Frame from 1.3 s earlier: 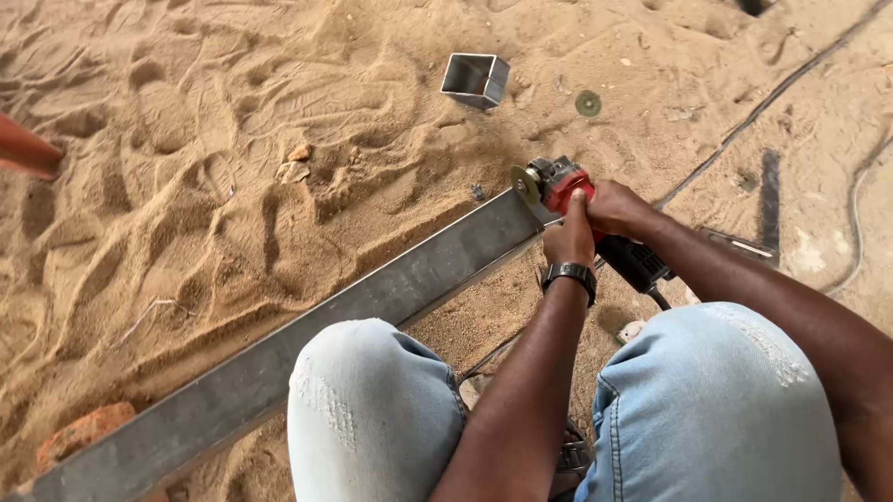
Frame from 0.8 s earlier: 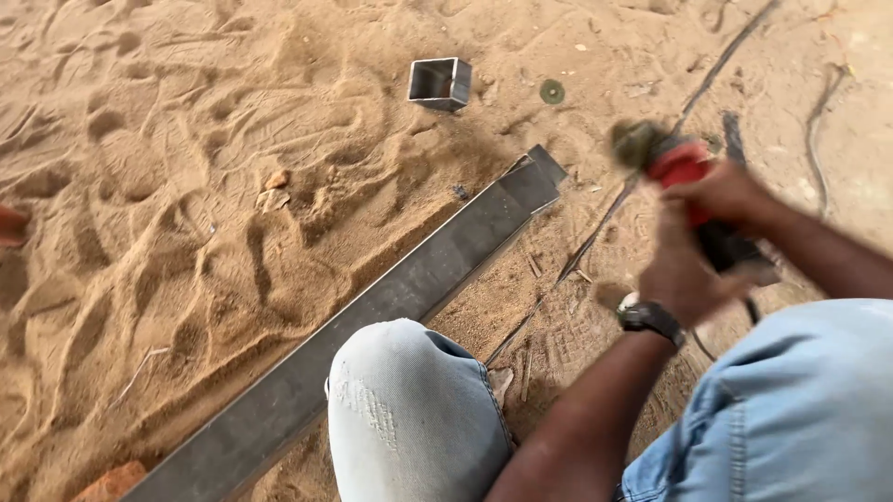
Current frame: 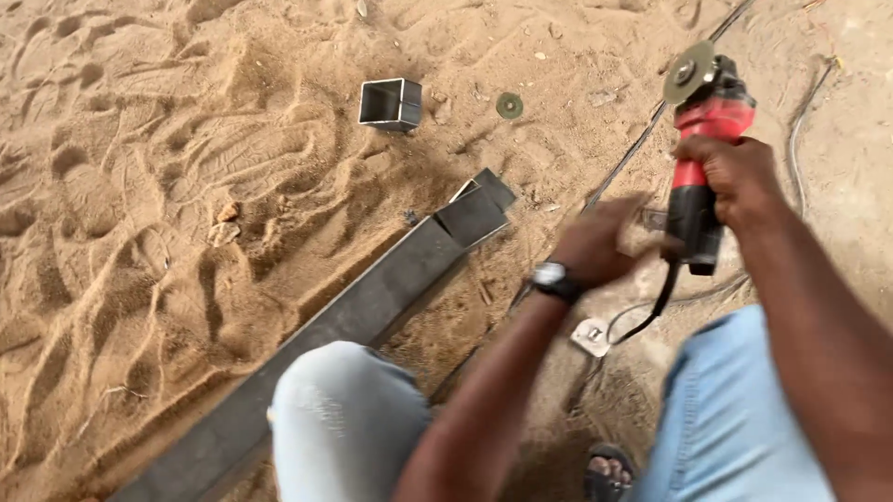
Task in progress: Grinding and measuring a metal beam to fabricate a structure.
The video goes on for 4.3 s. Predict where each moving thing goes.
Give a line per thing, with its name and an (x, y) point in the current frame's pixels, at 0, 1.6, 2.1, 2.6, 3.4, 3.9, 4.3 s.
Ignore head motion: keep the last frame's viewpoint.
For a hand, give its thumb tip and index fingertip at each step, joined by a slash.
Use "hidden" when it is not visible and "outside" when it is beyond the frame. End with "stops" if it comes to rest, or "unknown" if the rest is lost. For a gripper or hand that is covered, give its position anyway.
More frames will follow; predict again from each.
red and black angle grinder: (705, 160) (701, 136) (672, 151) (643, 166) (588, 134) (666, 147) (649, 169)
short square steel tube piece: (472, 216) (424, 231) (465, 225) (410, 282) (414, 269) (417, 261) (412, 249)
left hand: (671, 248)/(649, 192) (416, 223)/(397, 204) (471, 282)/(431, 209) (530, 250)/(511, 167) (687, 240)/(715, 168) (395, 310)/(386, 214) (393, 290)/(374, 214)
right hand: (680, 153)/(695, 147) (704, 125)/(715, 112) unknown

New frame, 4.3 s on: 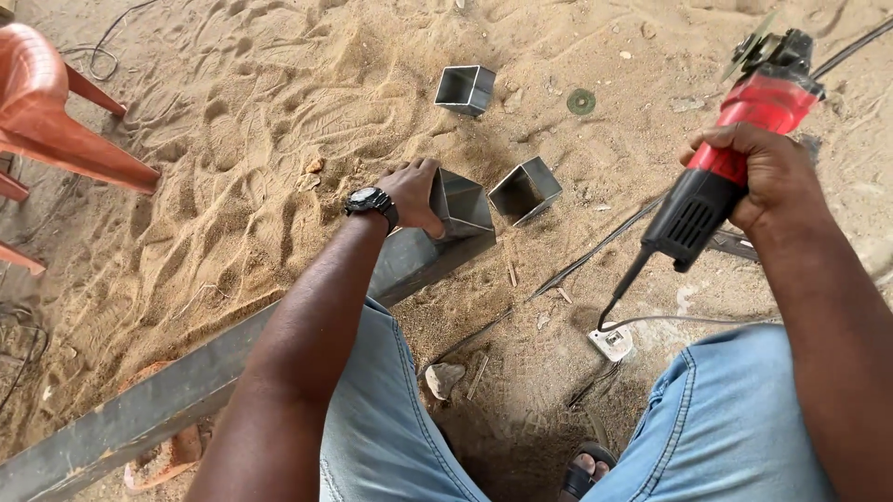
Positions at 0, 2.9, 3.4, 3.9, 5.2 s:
red and black angle grinder: (733, 153) hidden hidden hidden (686, 150)
left hand: (437, 238)/(435, 167) (342, 100)/outside outside (637, 289)/(619, 188) (649, 281)/(628, 212)

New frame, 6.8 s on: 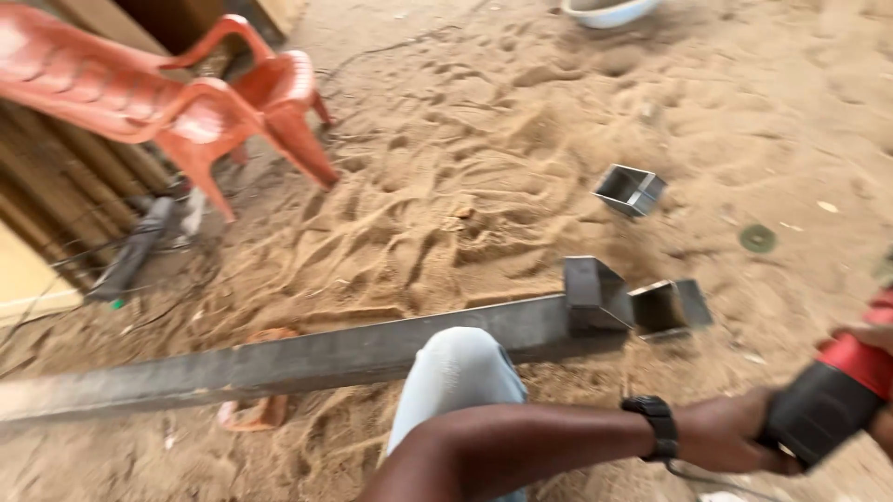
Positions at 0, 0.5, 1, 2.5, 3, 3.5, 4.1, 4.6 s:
red and black angle grinder: (848, 379) outside (822, 396) (709, 414) (706, 392) (703, 363) stops
short square steel tube piece: (596, 293) (596, 293) (625, 301) stops
left hand: (802, 477)/(793, 421) outside/(810, 428) (632, 336)/(643, 251) (609, 329)/(610, 273) (606, 326)/(611, 270) stops

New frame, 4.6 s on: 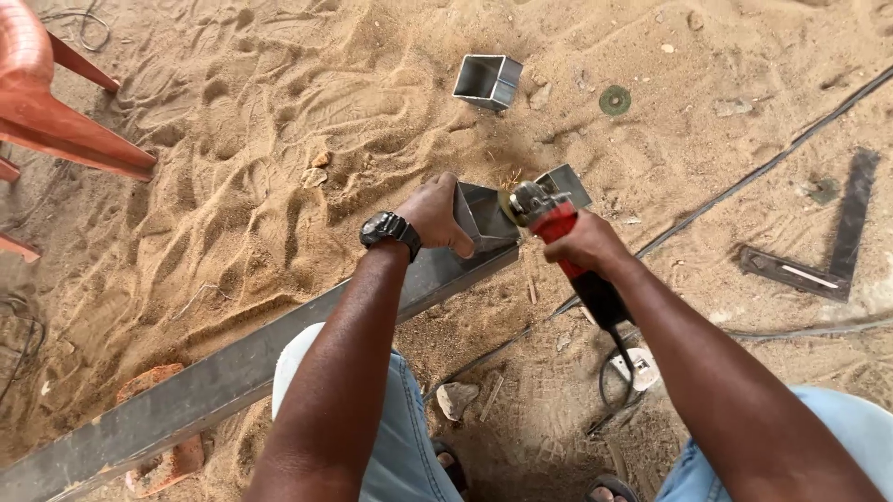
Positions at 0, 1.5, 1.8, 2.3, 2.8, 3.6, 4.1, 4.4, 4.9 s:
red and black angle grinder: (565, 251) (575, 292) (574, 298) (563, 302) (561, 303) (590, 280) (581, 274) (590, 271) (570, 272)
short square steel tube piece: (484, 218) (477, 221) (477, 222) (477, 223) (474, 227) (488, 224) (491, 221) (507, 217) (500, 214)
left hand: (465, 256)/(454, 192) (461, 258)/(445, 201) (462, 260)/(445, 202) (469, 262)/(449, 193) (465, 263)/(446, 196) (442, 248)/(480, 163) (453, 249)/(488, 171) (485, 255)/(485, 168) (490, 238)/(469, 163)
right hand: (550, 261)/(562, 227) (555, 305)/(568, 270) (550, 310)/(566, 275) (539, 313)/(561, 274) (533, 313)/(552, 276) (566, 284)/(598, 256) (555, 274)/(583, 247) (559, 269)/(583, 250) (540, 264)/(561, 250)

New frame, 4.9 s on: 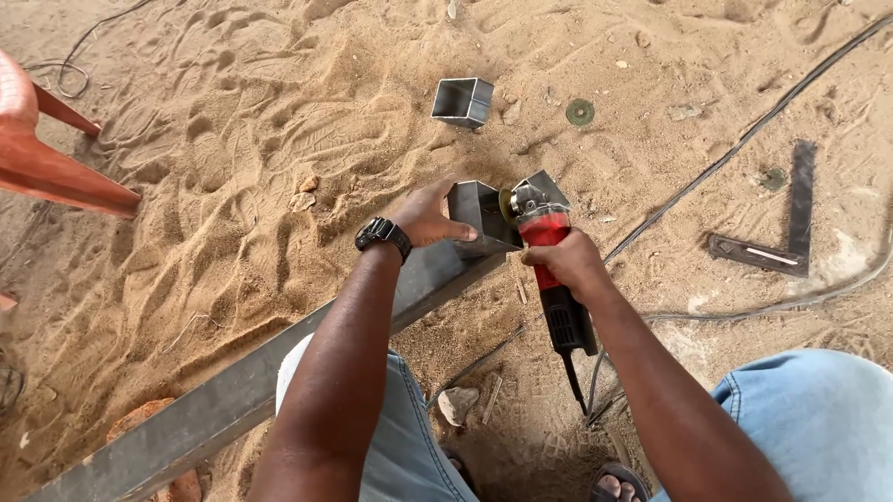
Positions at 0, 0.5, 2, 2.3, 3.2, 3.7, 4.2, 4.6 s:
red and black angle grinder: (553, 268) (544, 262) (534, 252) (535, 249) (541, 250) (579, 267) (566, 266) (567, 262)
left hand: (475, 239)/(450, 173) (476, 241)/(451, 175) (476, 240)/(450, 175) (476, 240)/(450, 176) (476, 239)/(450, 175) (475, 241)/(454, 173) (467, 260)/(460, 191) (465, 259)/(459, 186)
right hand: (523, 262)/(542, 249) (515, 259)/(536, 242) (510, 255)/(530, 228) (511, 253)/(530, 229) (518, 253)/(536, 231) (554, 266)/(584, 246) (543, 269)/(563, 247) (544, 265)/(562, 244)

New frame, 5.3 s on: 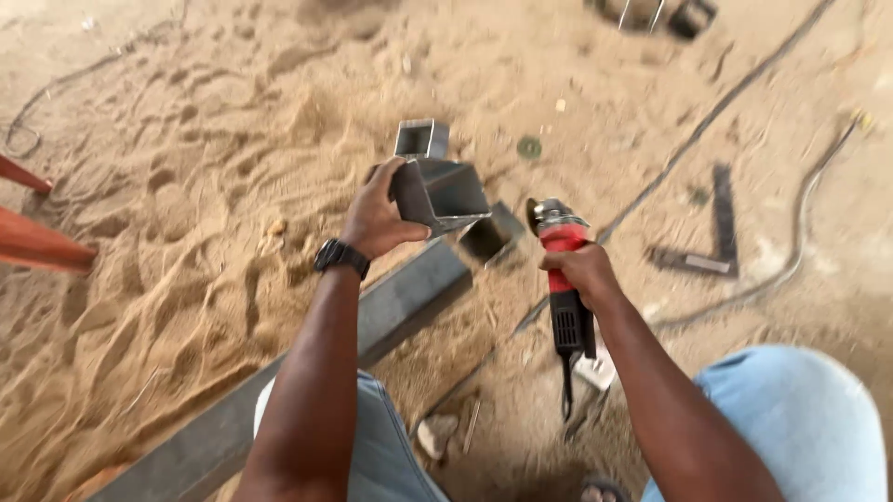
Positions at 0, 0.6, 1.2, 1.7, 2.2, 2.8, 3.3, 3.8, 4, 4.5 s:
red and black angle grinder: (564, 275) (673, 231) (672, 262) (641, 272) (664, 262) (669, 250) (654, 249) (635, 250) (621, 264) (579, 288)
short square steel tube piece: (441, 195) (455, 95) (327, 172) (362, 138) (541, 57) stops
short square steel tube piece: (491, 236) (491, 236) (491, 236) (491, 236) (505, 231) (520, 204) (502, 149) (452, 235) (444, 250) (445, 254)
left hand: (426, 237)/(404, 162) (431, 174)/(376, 77) (314, 178)/(316, 194) (340, 139)/(354, 137) (525, 241)/(493, 192) (513, 211)/(488, 193) (493, 176)/(450, 161) (410, 215)/(409, 232) (405, 234)/(400, 255) (423, 229)/(394, 229)
right hand: (544, 260)/(553, 258) (648, 217)/(654, 207) (652, 243)/(660, 228) (628, 249)/(634, 240) (649, 239)/(657, 238) (649, 231)/(658, 222) (639, 225)/(649, 217) (615, 232)/(625, 215) (597, 247)/(606, 229) (553, 294)/(569, 265)

